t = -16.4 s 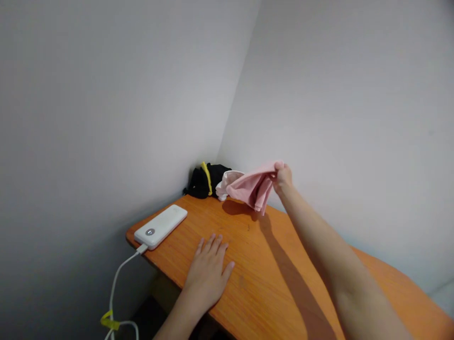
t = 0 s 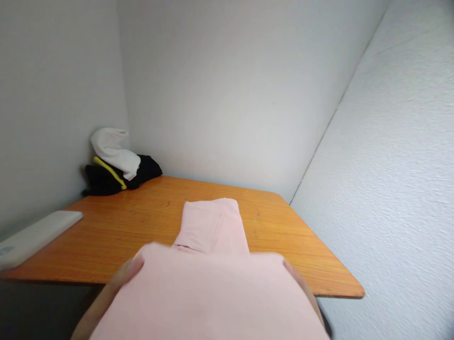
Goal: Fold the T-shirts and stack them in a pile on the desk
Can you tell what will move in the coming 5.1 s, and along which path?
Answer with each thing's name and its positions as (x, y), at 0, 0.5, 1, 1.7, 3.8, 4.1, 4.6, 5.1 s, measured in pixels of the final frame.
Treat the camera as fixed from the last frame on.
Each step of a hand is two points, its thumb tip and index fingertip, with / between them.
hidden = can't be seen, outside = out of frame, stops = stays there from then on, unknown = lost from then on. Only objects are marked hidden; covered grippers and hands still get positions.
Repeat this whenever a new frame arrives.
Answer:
pink T-shirt: (212, 242) (216, 238) (213, 244) (214, 242) (264, 213) stops
white T-shirt: (116, 153) (116, 153) (116, 153) (116, 153) (116, 153) (116, 153) (139, 179) (179, 223)

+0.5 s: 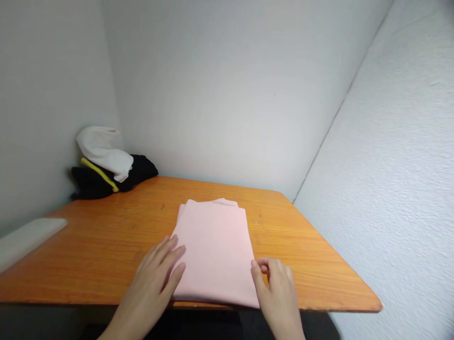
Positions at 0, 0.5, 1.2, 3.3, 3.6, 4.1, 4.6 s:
pink T-shirt: (213, 248) (211, 252) (212, 250) (267, 217) stops
white T-shirt: (105, 153) (105, 153) (105, 153) (105, 153) (105, 153) (128, 182) (169, 233)
left hand: (181, 270)/(185, 252) (188, 210)/(184, 211) (192, 200)/(192, 199) (112, 245)/(105, 230) (109, 247)/(105, 231) (107, 246)/(105, 232) (108, 245)/(112, 235)
right hand: (254, 265)/(256, 268) (242, 214)/(246, 219) (245, 200)/(245, 201) (239, 203)/(241, 192) (145, 183)/(152, 182) unknown

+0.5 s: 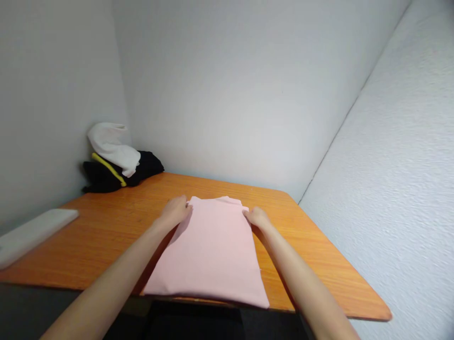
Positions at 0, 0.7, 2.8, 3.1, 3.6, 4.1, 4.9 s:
pink T-shirt: (213, 248) (213, 246) (270, 217) stops
white T-shirt: (113, 148) (113, 148) (113, 148) (113, 148) (134, 177) (172, 228) (234, 279)
left hand: (191, 206)/(187, 207) (195, 197)/(195, 195) (118, 236)/(113, 222) (115, 238)/(113, 223) (114, 237)/(112, 223) (115, 237)/(119, 227) (211, 337)/(226, 301)
right hand: (245, 212)/(249, 218) (248, 199)/(249, 200) (242, 201)/(244, 191) (151, 179)/(157, 178) unknown

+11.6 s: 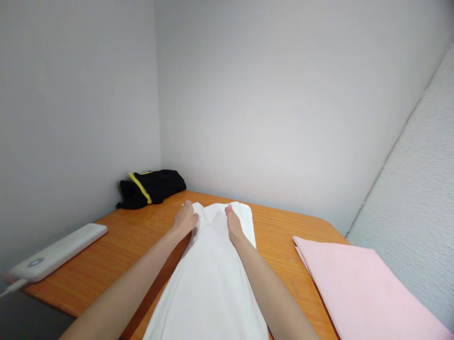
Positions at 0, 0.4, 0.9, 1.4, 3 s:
white T-shirt: (211, 279) (214, 281) (213, 295) (208, 314) outside
left hand: (203, 211)/(203, 206) (205, 238)/(215, 229) (193, 244)/(208, 236) outside outside
right hand: (231, 206)/(224, 209) (232, 211)/(235, 205) (231, 222)/(228, 210) outside outside

